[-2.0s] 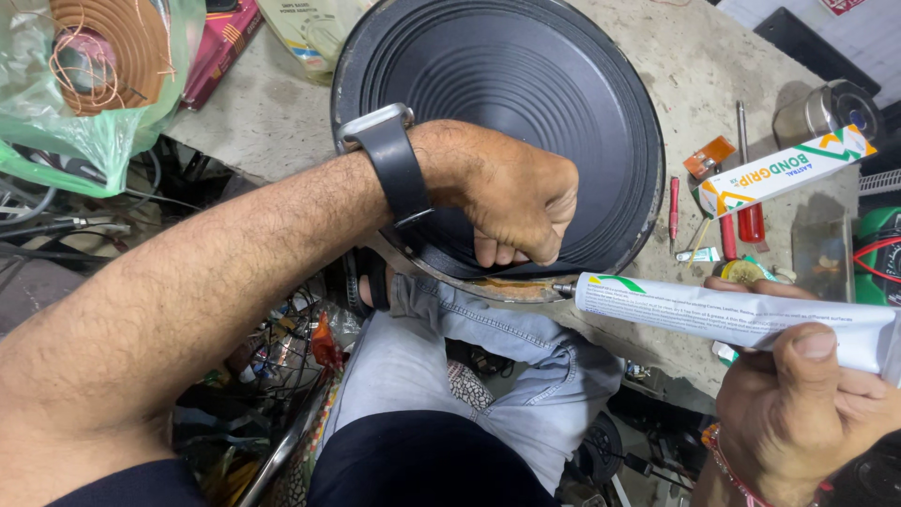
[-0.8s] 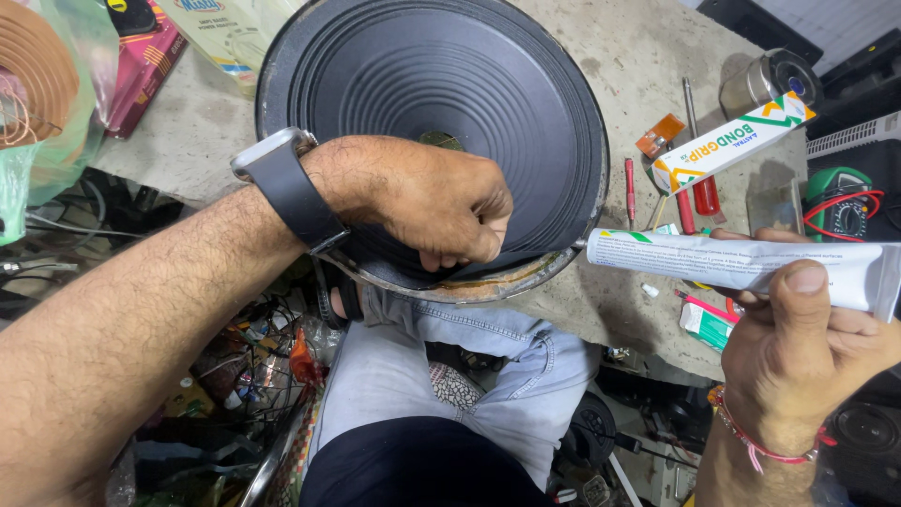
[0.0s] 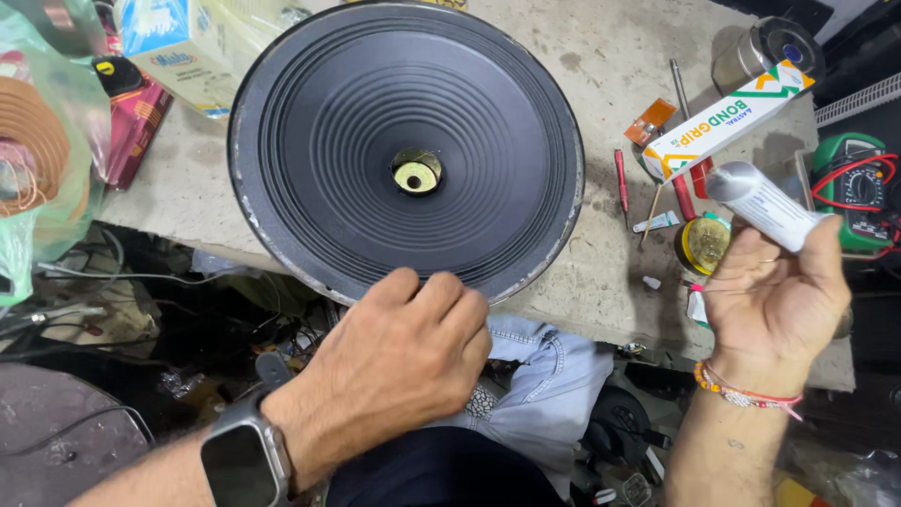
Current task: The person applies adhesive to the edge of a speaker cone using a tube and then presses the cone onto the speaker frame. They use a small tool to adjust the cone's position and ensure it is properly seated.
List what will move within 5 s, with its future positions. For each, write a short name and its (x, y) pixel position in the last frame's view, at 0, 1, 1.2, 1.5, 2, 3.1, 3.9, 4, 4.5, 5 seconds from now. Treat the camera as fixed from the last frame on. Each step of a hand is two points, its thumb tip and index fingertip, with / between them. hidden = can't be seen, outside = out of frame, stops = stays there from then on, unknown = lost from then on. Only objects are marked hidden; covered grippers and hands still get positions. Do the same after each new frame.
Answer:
white adhesive tube: (771, 210) (751, 263) (740, 271) (728, 280) (687, 279) (582, 321) (636, 328) (644, 325) (673, 314) (701, 301)
left hand: (460, 343)/(451, 331) (360, 283)/(362, 257) (445, 316)/(460, 298) (457, 312)/(466, 305) (491, 233)/(470, 248) (502, 229)/(483, 238) (495, 239)/(475, 249) (493, 239)/(473, 251) (495, 242)/(476, 251) (492, 250)/(461, 258)
right hand: (843, 217)/(797, 205) (768, 262)/(755, 258) (784, 270)/(757, 261) (775, 276)/(759, 252) (781, 286)/(728, 274) (621, 362)/(617, 298) (684, 356)/(674, 314) (696, 356)/(685, 318) (729, 339)/(727, 302) (756, 323)/(732, 288)

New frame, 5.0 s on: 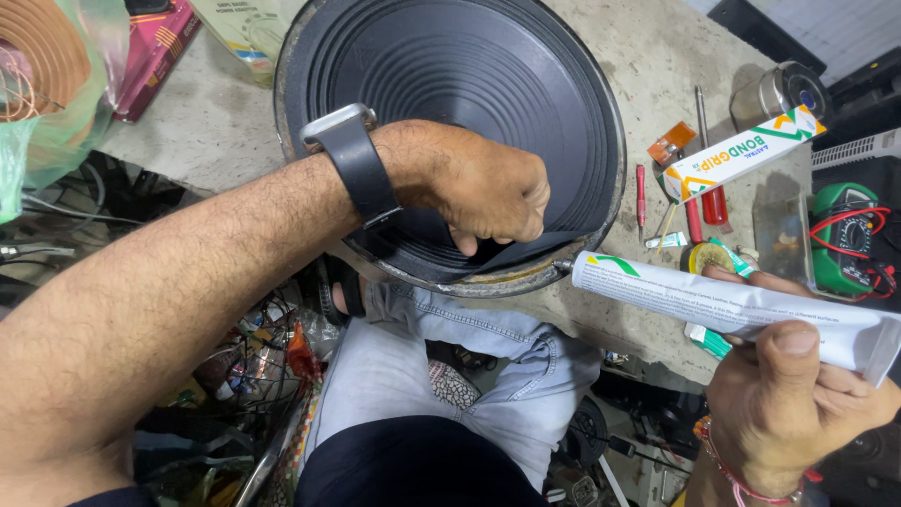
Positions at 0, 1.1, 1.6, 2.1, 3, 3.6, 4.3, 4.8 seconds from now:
black speaker with cone and metal frame: (449, 130) (449, 130) (449, 130) (449, 130) (454, 131) (473, 137) (478, 131) (476, 128)
white adhesive tube: (729, 307) (726, 302) (762, 272) (740, 260) (751, 235) (767, 242) (773, 279) (733, 297)
left hand: (524, 233)/(493, 237) (525, 234)/(491, 241) (528, 240)/(504, 244) (518, 233)/(497, 242) (549, 270)/(566, 226) (346, 224)/(377, 220) (475, 292)/(494, 281) (526, 243)/(505, 238)
right hand: (789, 332)/(758, 299) (786, 321)/(784, 294) (826, 292)/(784, 274) (811, 271)/(765, 253) (802, 260)/(768, 236) (799, 264)/(774, 243) (808, 297)/(777, 279) (813, 318)/(766, 300)

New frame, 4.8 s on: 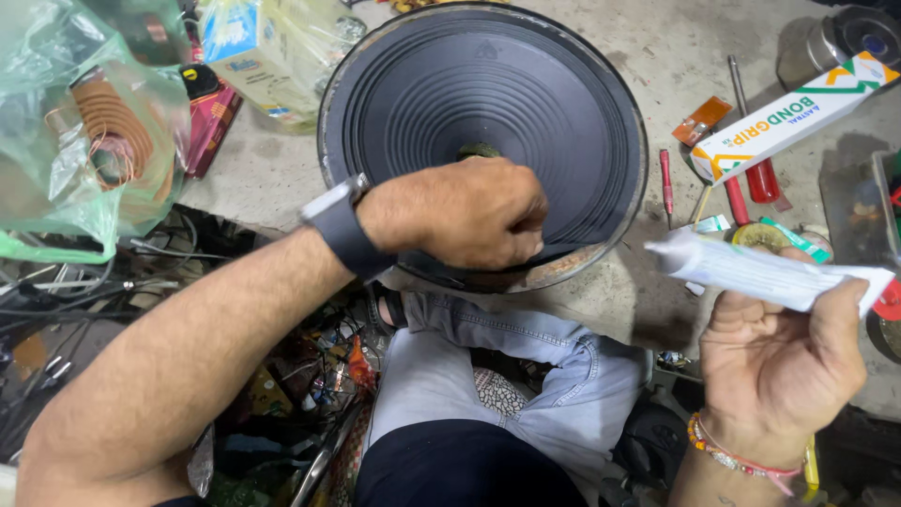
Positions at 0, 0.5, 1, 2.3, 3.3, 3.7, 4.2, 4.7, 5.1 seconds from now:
black speaker with cone and metal frame: (483, 146) (483, 146) (483, 146) (483, 146) (469, 159) (479, 167) (486, 156) (472, 160) (459, 161)
white adhesive tube: (767, 276) (652, 293) (665, 294) (757, 282) (803, 275) (805, 270) (816, 290) (787, 294) (745, 296)
left hand: (534, 246)/(516, 244) (552, 239)/(515, 243) (549, 244)/(509, 248) (536, 247)/(513, 251) (520, 324)/(520, 299) (437, 305)/(453, 292) (441, 289)/(455, 261) (499, 291)/(513, 286) (527, 257)/(513, 255)
right hand: (860, 288)/(804, 275) (717, 316)/(686, 280) (724, 313)/(715, 280) (822, 300)/(798, 285) (890, 294)/(840, 268) (869, 291)/(836, 264) (871, 302)/(839, 268) (838, 304)/(809, 285) (822, 302)/(803, 269)

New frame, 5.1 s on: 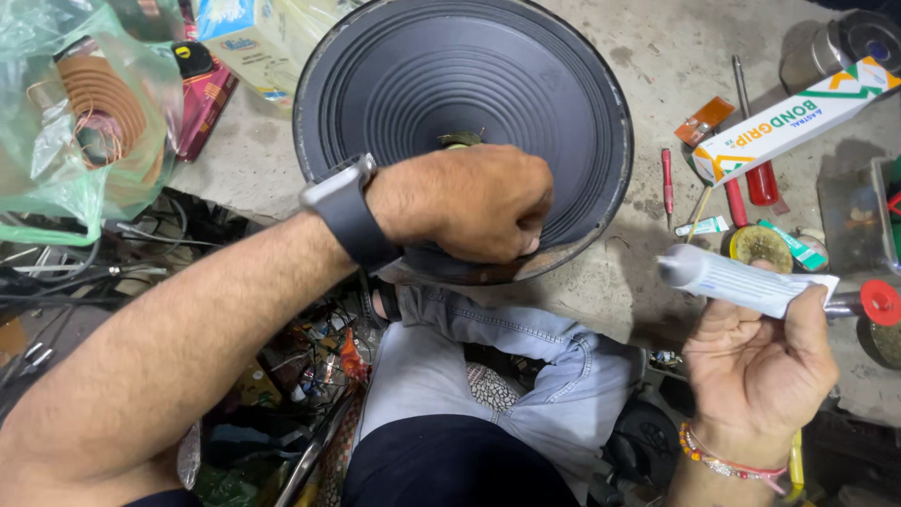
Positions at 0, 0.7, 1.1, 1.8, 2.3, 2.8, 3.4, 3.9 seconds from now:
white adhesive tube: (746, 284) (641, 272) (673, 277) (724, 274) (745, 263) (774, 246) (771, 251) (762, 276)
left hand: (524, 237)/(510, 235) (544, 224)/(511, 232) (544, 225)/(514, 235) (536, 225)/(492, 232) (528, 232)/(500, 234) (519, 229)/(509, 231) (524, 299)/(545, 262) (436, 310)/(451, 292)
right hand: (825, 292)/(807, 257) (709, 282)/(673, 261) (744, 291)/(735, 259) (793, 289)/(772, 268) (814, 278)/(775, 261) (845, 259)/(804, 239) (868, 263)/(824, 243) (836, 291)/(813, 263)

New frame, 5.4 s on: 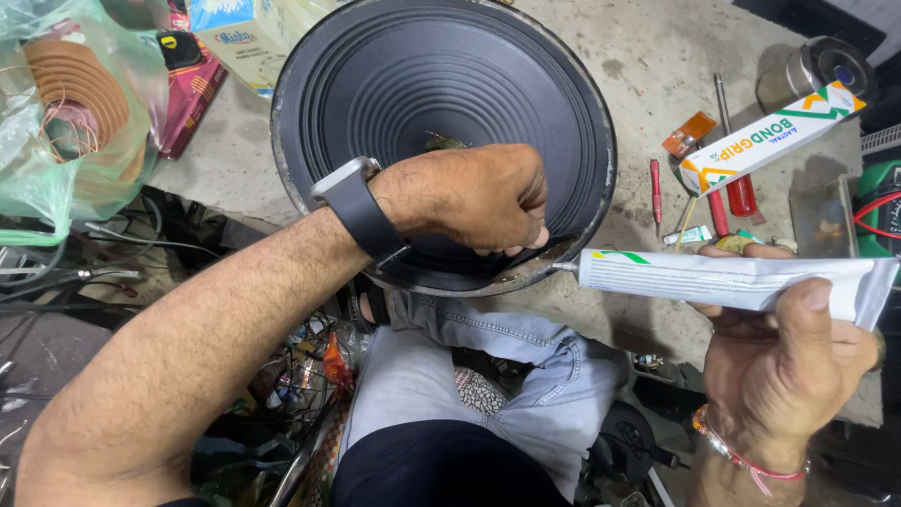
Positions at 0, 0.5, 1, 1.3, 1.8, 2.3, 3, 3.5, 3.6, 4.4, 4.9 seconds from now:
white adhesive tube: (729, 282) (631, 264) (681, 258) (798, 282) outside (861, 400) (747, 369) (728, 344) (723, 337) (712, 312) (681, 258)
small white tube cap: (685, 296) (685, 296) (685, 296) (685, 296) (685, 296) (710, 322) (672, 321) (692, 295) (695, 291) (640, 310) (679, 337)
left hand: (531, 238)/(508, 249) (532, 238)/(510, 252) (529, 241)/(507, 242) (540, 297)/(523, 286) (688, 359)/(703, 339) (719, 331)/(729, 314) (661, 326)/(675, 312) (658, 345)/(687, 310) (663, 337)/(658, 305) (610, 326)/(642, 308) (484, 400)/(469, 390)
right hand: (813, 300)/(751, 276) (755, 291)/(715, 264) (794, 291)/(761, 266) (867, 318)/(827, 291) outside (866, 431)/(840, 407) (770, 381)/(759, 354) (763, 337)/(742, 309) (755, 324)/(736, 299) (749, 313)/(744, 300) (657, 226)/(680, 216)

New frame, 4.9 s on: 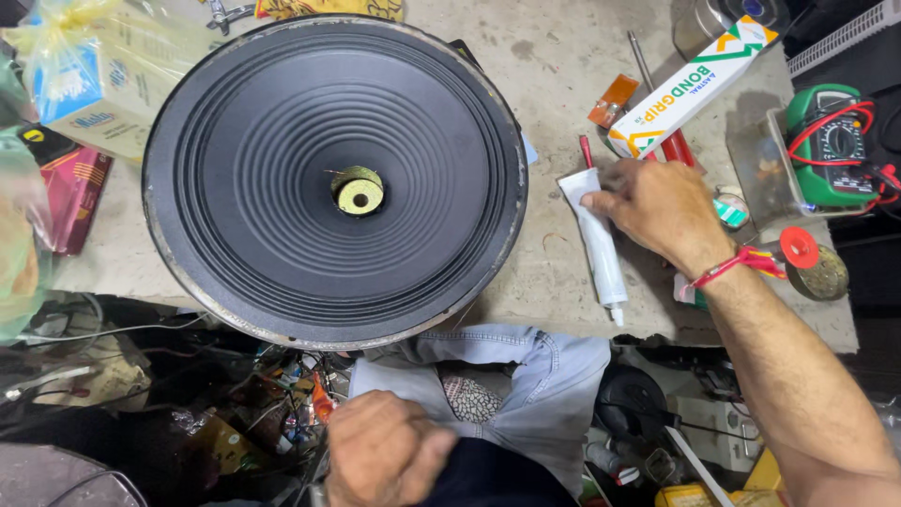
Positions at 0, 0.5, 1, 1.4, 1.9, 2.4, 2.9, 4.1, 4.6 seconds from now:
black speaker with cone and metal frame: (335, 182) (335, 182) (332, 173) (330, 182) (358, 194) (351, 186) stops
white adhesive tube: (597, 239) (566, 236) (566, 236) (566, 236) (566, 236) (566, 236) (566, 236) (566, 236) hidden
small white tube cap: (617, 317) (579, 298) stops
small red screwdriver: (586, 152) (588, 136) (626, 8) outside outside (233, 69) outside (561, 91) (568, 233)
left hand: (438, 426)/(421, 419) (293, 400)/(270, 379) (39, 159)/(90, 114) (90, 203)/(112, 147) (178, 218)/(129, 166) (180, 241)/(175, 197) (177, 239)/(179, 188) (334, 298)/(203, 152) (356, 319)/(209, 145)
right hand: (584, 196)/(605, 179) (593, 141)/(602, 127) (602, 40)/outside (549, 98)/(514, 77) outside/(469, 2) (172, 99)/(170, 93) (257, 18)/(258, 8) (529, 110)/(534, 98) (532, 255)/(529, 243)

